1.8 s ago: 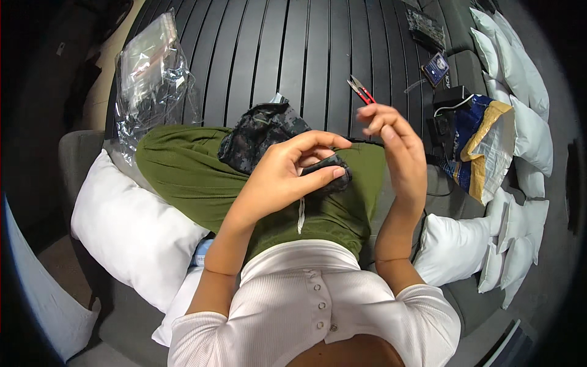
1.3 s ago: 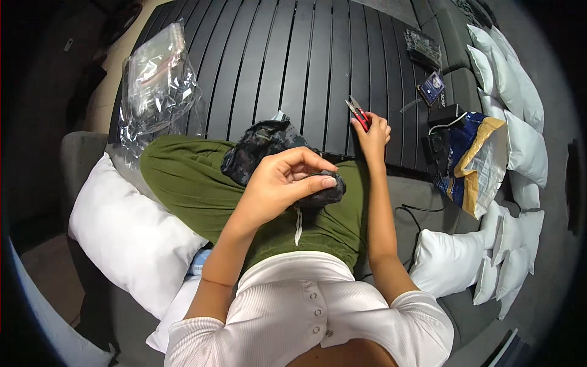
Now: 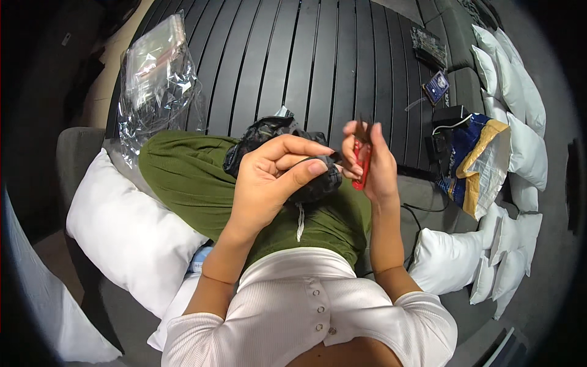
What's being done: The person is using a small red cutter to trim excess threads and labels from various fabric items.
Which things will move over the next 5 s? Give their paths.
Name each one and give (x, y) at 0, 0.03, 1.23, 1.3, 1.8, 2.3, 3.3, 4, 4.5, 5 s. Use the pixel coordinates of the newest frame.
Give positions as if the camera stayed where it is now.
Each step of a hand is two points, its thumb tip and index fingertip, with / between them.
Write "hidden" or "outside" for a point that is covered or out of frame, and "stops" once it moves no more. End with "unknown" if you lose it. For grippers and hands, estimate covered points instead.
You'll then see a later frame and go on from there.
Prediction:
red thread snips: (362, 154) (366, 158) (346, 183) (346, 183) (347, 186) (348, 189) (374, 191) (377, 188) (383, 178) (389, 167)
left hand: (319, 166)/(321, 145) (319, 167)/(321, 148) (317, 167)/(321, 165) (317, 167)/(321, 165) (322, 167)/(327, 166) (324, 170)/(330, 170) (327, 168)/(328, 165) (340, 176)/(333, 175) (340, 184)/(346, 173) (336, 183)/(341, 168)
right hand: (380, 126)/(347, 131) (385, 129)/(351, 135) (326, 194)/(347, 188) (325, 195)/(346, 187) (324, 199)/(347, 187) (328, 202)/(353, 191) (338, 182)/(349, 173) (352, 172)/(357, 172) (358, 168)/(362, 167) (377, 171)/(391, 145)

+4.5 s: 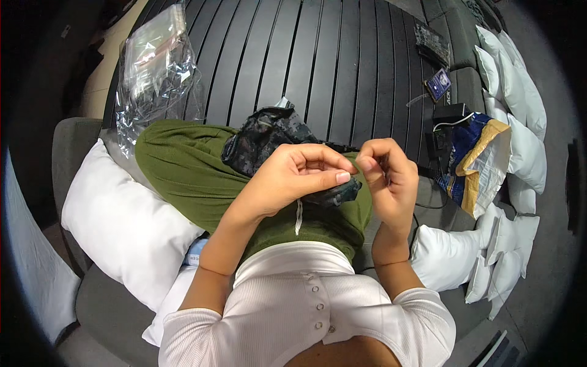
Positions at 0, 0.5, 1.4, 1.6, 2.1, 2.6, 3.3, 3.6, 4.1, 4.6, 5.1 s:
red thread snips: (387, 172) (394, 160) (360, 179) (360, 178) (358, 180) (355, 182) (377, 180) (396, 163) (389, 166) (383, 169) (415, 137)
dark camouflage fabric sleeve: (275, 138) (274, 138) (271, 140) (272, 139) (272, 141) (271, 140) (268, 141) (269, 140) (265, 140) (278, 137) (296, 161)
left hand: (343, 176)/(348, 165) (339, 175)/(343, 159) (331, 164)/(333, 154) (330, 163)/(333, 152) (334, 162)/(333, 152) (336, 167)/(334, 154) (331, 162)/(328, 151) (330, 152)/(332, 139) (332, 159)/(330, 135) (321, 171)/(317, 171) (299, 191)/(293, 195)
right hand: (361, 160)/(365, 160) (381, 164)/(396, 138) (342, 210)/(355, 164) (339, 209)/(353, 166) (337, 209)/(355, 168) (337, 205)/(354, 171) (354, 206)/(370, 166) (393, 182)/(379, 137) (348, 174)/(359, 162) (353, 176)/(355, 149) (401, 146)/(397, 145)

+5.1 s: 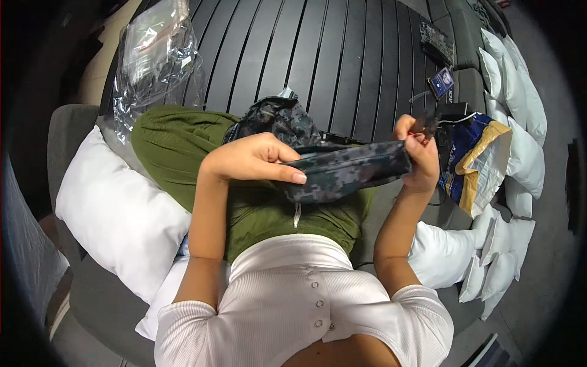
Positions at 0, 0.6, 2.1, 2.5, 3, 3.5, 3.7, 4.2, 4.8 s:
red thread snips: (422, 131) (344, 153) (431, 142) (357, 174) (371, 122) (370, 112) (371, 107) (378, 115) (378, 115)
dark camouflage fabric sleeve: (301, 149) (296, 174) (319, 177) (311, 191) (315, 189) (282, 128) (270, 107) (250, 139) (231, 123)
left hand: (302, 180)/(295, 184) (327, 155)/(316, 178) (314, 186)/(285, 190) (335, 173)/(324, 192) (331, 183)/(313, 196) (207, 90)/(248, 69) (186, 89)/(199, 41) (107, 122)/(182, 54) (85, 130)/(108, 102)
right hand: (408, 140)/(403, 139) (333, 176)/(326, 155) (421, 144)/(414, 146) (352, 195)/(343, 180) (356, 125)/(354, 124) (362, 112)/(372, 105) (361, 110)/(372, 102) (347, 153)/(329, 129) (359, 113)/(351, 100)

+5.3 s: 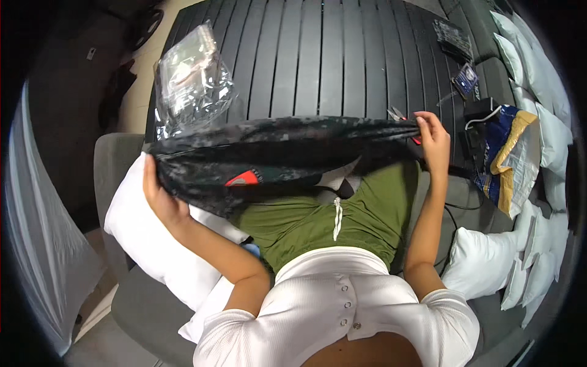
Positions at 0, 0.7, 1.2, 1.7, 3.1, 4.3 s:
dark camouflage fabric sleeve: (275, 156) (283, 160) (287, 159) (327, 170) (372, 185) (356, 174)
left hand: (148, 158)/(158, 147) (180, 146)/(190, 141) (186, 151)/(194, 148) (349, 147)/(349, 123) (362, 172)/(382, 184) (342, 161)/(351, 183)
right hand: (422, 119)/(419, 117) (392, 137)/(387, 106) (374, 150)/(371, 113) (374, 179)/(358, 117) (411, 153)/(402, 145) (407, 123)/(412, 126)

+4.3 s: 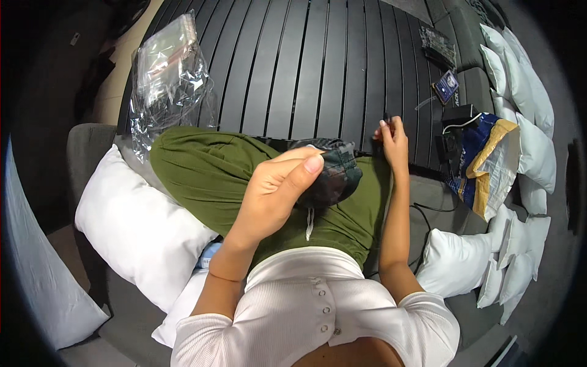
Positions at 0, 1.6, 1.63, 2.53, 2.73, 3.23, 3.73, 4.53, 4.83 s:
red thread snips: (388, 127) (353, 161) (351, 163) (369, 196) (360, 197) (361, 199) (363, 202) (360, 207) (360, 207)
dark camouflage fabric sleeve: (328, 172) (323, 182) (322, 183) (322, 182) (324, 185) (324, 191) (325, 195) (322, 198) (322, 199)
left hand: (314, 159)/(323, 182) (323, 177)/(332, 164) (321, 176)/(330, 164) (318, 159)/(333, 166) (331, 168)/(340, 173) (335, 180)/(338, 181) (339, 178)/(340, 191) (337, 177)/(334, 194) unknown
right hand: (381, 123)/(387, 126) (335, 162)/(325, 161) (333, 163)/(323, 162) (340, 217)/(361, 185) (331, 228)/(354, 190) (331, 224)/(357, 192) (336, 223)/(354, 190) (335, 227)/(355, 199) (336, 227)/(358, 203)

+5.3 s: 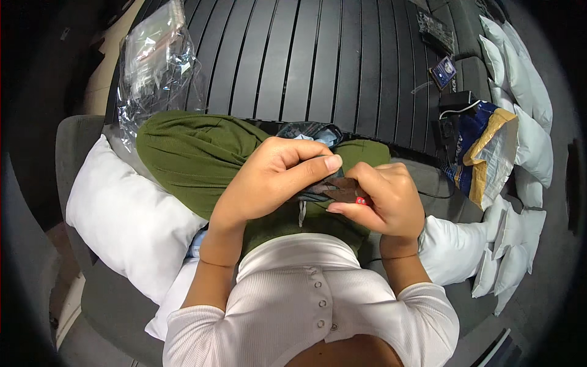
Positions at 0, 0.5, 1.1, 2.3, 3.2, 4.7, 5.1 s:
red thread snips: (356, 192) (373, 187) (403, 170) (404, 153) (380, 170) (364, 181) (363, 180)
dark camouflage fabric sleeve: (315, 183) (318, 180) (324, 176) (330, 163) (318, 153) hidden (311, 170)
left hand: (335, 159)/(328, 180) (332, 157)/(328, 177) (331, 152)/(334, 160) (334, 143)/(344, 154) (321, 123)/(330, 144) unknown
right hand: (329, 210)/(359, 188) (341, 201)/(364, 179) (419, 181)/(381, 152) (402, 159)/(396, 127) (347, 193)/(367, 146) (347, 205)/(376, 179) (346, 211)/(375, 174)

